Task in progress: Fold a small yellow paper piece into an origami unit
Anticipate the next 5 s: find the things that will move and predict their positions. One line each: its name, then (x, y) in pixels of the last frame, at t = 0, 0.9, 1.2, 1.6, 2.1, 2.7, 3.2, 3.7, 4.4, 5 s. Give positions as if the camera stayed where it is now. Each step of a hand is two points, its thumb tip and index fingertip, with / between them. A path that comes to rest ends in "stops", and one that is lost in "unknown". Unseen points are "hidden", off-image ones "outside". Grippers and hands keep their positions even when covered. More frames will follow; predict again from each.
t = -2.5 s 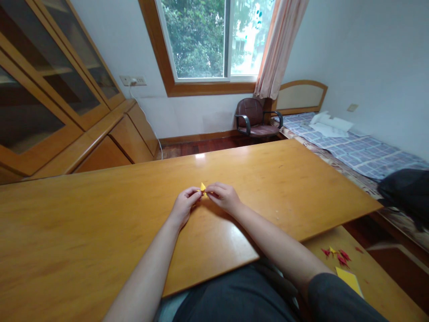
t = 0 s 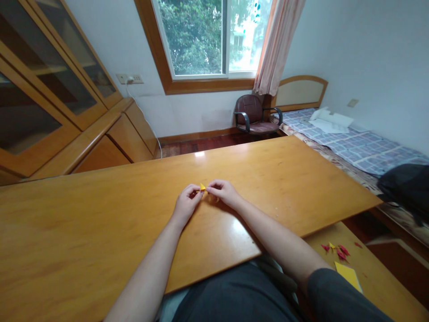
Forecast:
right hand: (206, 190)/(208, 191) (205, 191)/(206, 191) (206, 192)/(207, 193) (205, 190)/(206, 192) (208, 194)/(207, 194) (208, 196)/(209, 195) (208, 196)/(210, 200) (209, 197)/(212, 201) (208, 197)/(211, 202) (206, 196)/(207, 197)

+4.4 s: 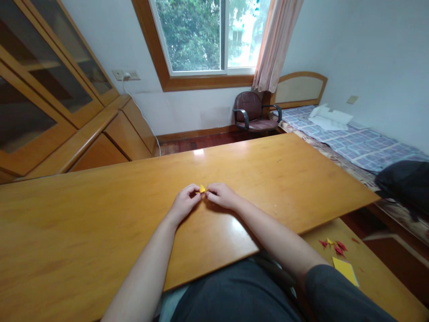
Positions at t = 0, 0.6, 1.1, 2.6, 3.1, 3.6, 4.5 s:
right hand: (207, 195)/(210, 200) (205, 194)/(206, 195) (204, 192)/(206, 193) (206, 193)/(208, 193) (205, 194)/(206, 192) (206, 193)/(208, 193) (206, 188)/(205, 187)

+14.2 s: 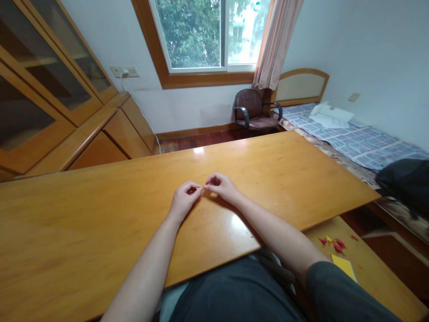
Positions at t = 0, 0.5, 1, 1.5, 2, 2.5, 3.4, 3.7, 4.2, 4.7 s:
left hand: (203, 189)/(201, 190) (201, 188)/(201, 189) (201, 189)/(202, 187) (201, 188)/(200, 187) (201, 187)/(201, 185) (202, 186)/(201, 185) (200, 185)/(199, 185) (201, 186)/(199, 185) (201, 185)/(196, 180) (200, 186)/(197, 185)

